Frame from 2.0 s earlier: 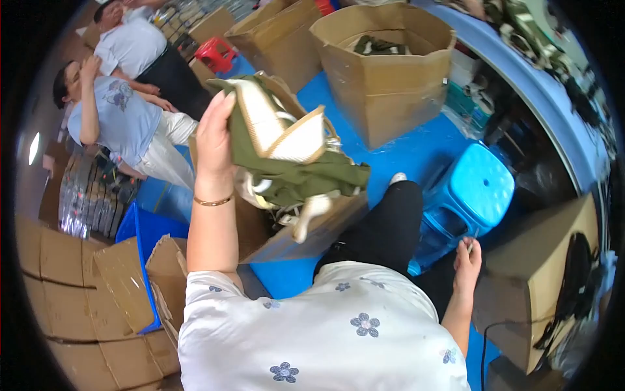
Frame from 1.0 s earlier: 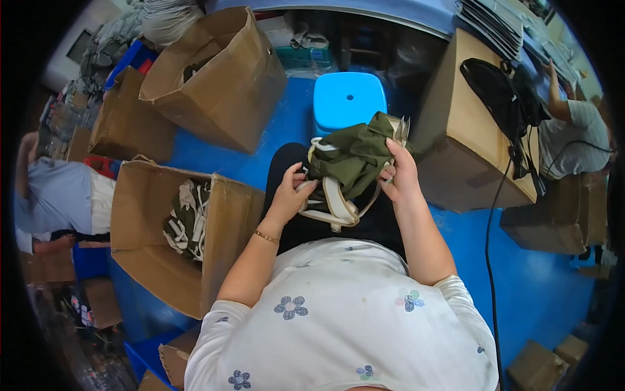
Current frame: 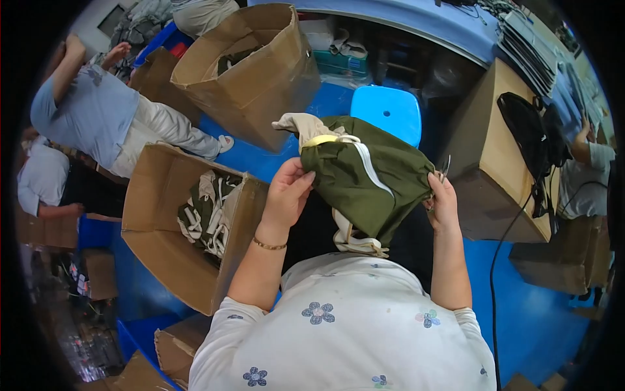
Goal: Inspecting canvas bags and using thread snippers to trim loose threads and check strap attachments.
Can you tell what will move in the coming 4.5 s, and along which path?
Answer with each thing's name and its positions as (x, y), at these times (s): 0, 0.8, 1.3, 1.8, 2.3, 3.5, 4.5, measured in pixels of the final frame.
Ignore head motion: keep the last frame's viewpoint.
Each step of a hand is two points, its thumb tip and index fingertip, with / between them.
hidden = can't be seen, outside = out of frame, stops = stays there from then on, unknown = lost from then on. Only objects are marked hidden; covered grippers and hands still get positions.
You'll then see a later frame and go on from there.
olive green canvas bag with beige straps: (366, 178) (372, 202) (397, 217) (394, 216) (400, 215) (362, 196) (316, 198)
thread snippers: (445, 170) (403, 248) (401, 229) (399, 210) (397, 203) (443, 214) (384, 223)
left hand: (309, 173)/(314, 161) (315, 161)/(307, 158) (373, 206)/(382, 194) (371, 227)/(372, 211) (375, 220)/(375, 219) (305, 194)/(303, 177) (292, 223)/(295, 212)
right hand: (432, 174)/(426, 173) (385, 259)/(389, 252) (435, 234)/(437, 219) (386, 211)/(384, 214) (385, 208)/(384, 212) (429, 208)/(431, 204) (368, 232)/(373, 224)

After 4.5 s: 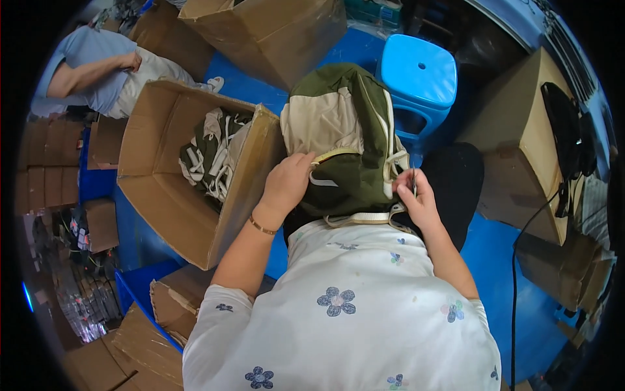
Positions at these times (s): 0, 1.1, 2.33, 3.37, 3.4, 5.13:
olive green canvas bag with beige straps: (340, 142) (343, 140) (368, 145) (416, 161) (414, 161) (404, 152)
thread snippers: (413, 182) (428, 181) (450, 156) (486, 243) (475, 239) (453, 186)
left hand: (308, 167)/(313, 155) (257, 144)/(260, 141) (272, 184)/(271, 170) (387, 233)/(396, 221) (389, 229)/(394, 216) (383, 224)/(385, 219)
right hand: (395, 189)/(401, 181) (413, 177)/(418, 174) (427, 156)/(439, 157) (468, 242)/(480, 225) (458, 241)/(469, 223) (439, 197)/(448, 192)

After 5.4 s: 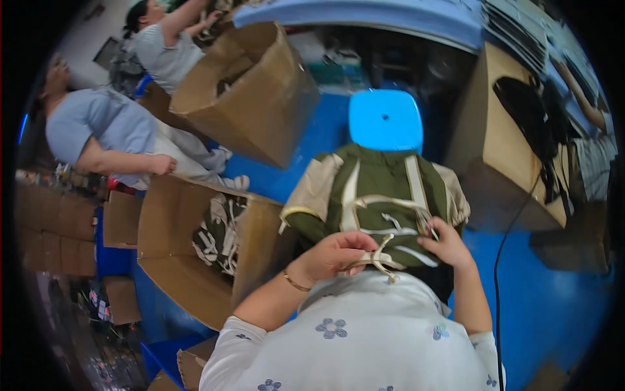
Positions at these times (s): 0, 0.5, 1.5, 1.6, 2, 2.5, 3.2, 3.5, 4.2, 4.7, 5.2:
thread snippers: (432, 231) (444, 227) (438, 227) (432, 224) (433, 233) (416, 249) (412, 252) (403, 262) (411, 240) stops
left hand: (365, 257)/(374, 252) (367, 300)/(379, 287) (378, 223)/(389, 222) (369, 220)/(380, 217) (373, 239)/(381, 232) (372, 241)/(378, 227) (371, 245)/(372, 217) (367, 239)/(369, 223) (383, 249)/(383, 255) (384, 252)/(379, 254) (385, 259)/(389, 245)
right hand: (420, 242)/(428, 236) (429, 239)/(440, 229) (429, 236)/(438, 226) (426, 234)/(433, 224) (420, 243)/(426, 235) (399, 261)/(407, 252) (392, 268)/(398, 259) (386, 274)/(391, 264) (394, 249)/(404, 238) stops

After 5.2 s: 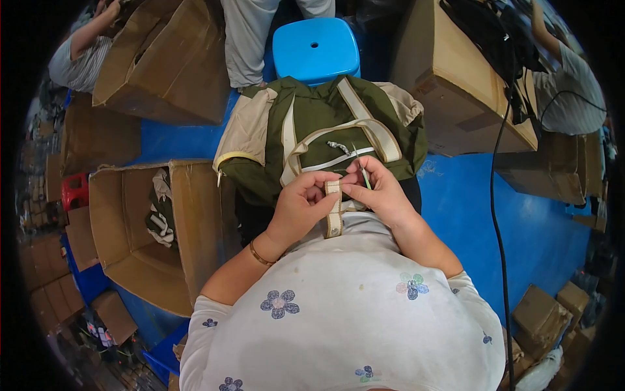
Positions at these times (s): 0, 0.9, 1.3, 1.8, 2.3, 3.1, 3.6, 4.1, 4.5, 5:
thread snippers: (363, 171) (364, 176) (365, 166) (355, 180) (366, 174) (358, 178) (360, 187) (354, 193) stops
left hand: (333, 197)/(335, 180) (318, 185)/(323, 168) (321, 198)/(319, 183) (317, 192)/(321, 191) (331, 200)/(334, 183) (328, 187)/(328, 176) (322, 185)/(321, 176) (326, 191)/(325, 178) stops
right hand: (346, 187)/(350, 170) (346, 187)/(349, 169) (349, 179)/(351, 163) (338, 198)/(342, 183) (343, 192)/(351, 176) (352, 193)/(354, 170) (359, 199)/(362, 178) (355, 203)/(355, 179) stops

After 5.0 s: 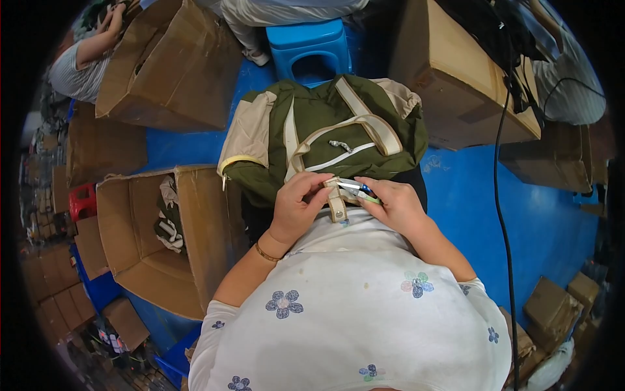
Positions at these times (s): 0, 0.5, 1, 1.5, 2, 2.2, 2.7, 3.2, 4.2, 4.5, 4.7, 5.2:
olive green canvas bag with beige straps: (324, 135) (324, 136) (317, 134) (311, 131) (313, 135) (311, 132) (311, 133) (313, 136) (320, 132) (315, 135) stops
thread snippers: (357, 190) (366, 187) (363, 173) (348, 163) (358, 164) (362, 168) (359, 173) (361, 160) (355, 173) (356, 172) (361, 159) (368, 174)
left hand: (329, 191)/(329, 178) (330, 192)/(331, 179) (321, 186)/(321, 177) (332, 188)/(335, 181) (322, 181)/(328, 173) (318, 178)/(322, 172) (332, 192)/(334, 188) (315, 176)/(315, 171) (311, 170)/(308, 164) (318, 180)/(320, 164) (333, 194)/(342, 176) (341, 189)/(338, 186)
right hand: (362, 202)/(360, 179) (367, 199)/(364, 177) (355, 185)/(361, 172) (344, 181)/(346, 179) (351, 177)/(348, 169) (354, 186)/(354, 166) (352, 188)/(358, 176) (347, 174)/(349, 165) (346, 190)/(350, 178) (341, 190)/(346, 179) (352, 177)/(354, 171) (353, 184)/(359, 171)

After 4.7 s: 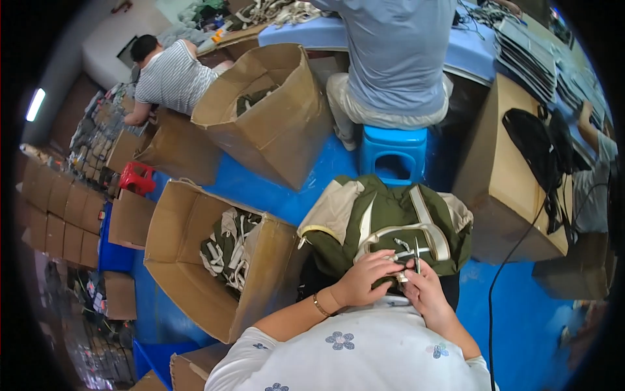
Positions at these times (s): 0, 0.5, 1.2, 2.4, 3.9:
thread snippers: (417, 259) (418, 272) (418, 253) (406, 273) (426, 257)
left hand: (388, 281)/(400, 269) (394, 278)/(393, 276) (385, 273)/(392, 264) (382, 264)/(385, 263) (386, 275)/(392, 270)
right hand: (406, 271)/(409, 267) (404, 277)/(413, 268) (407, 262)/(409, 255) (405, 284)/(411, 266) (412, 267)/(418, 258)

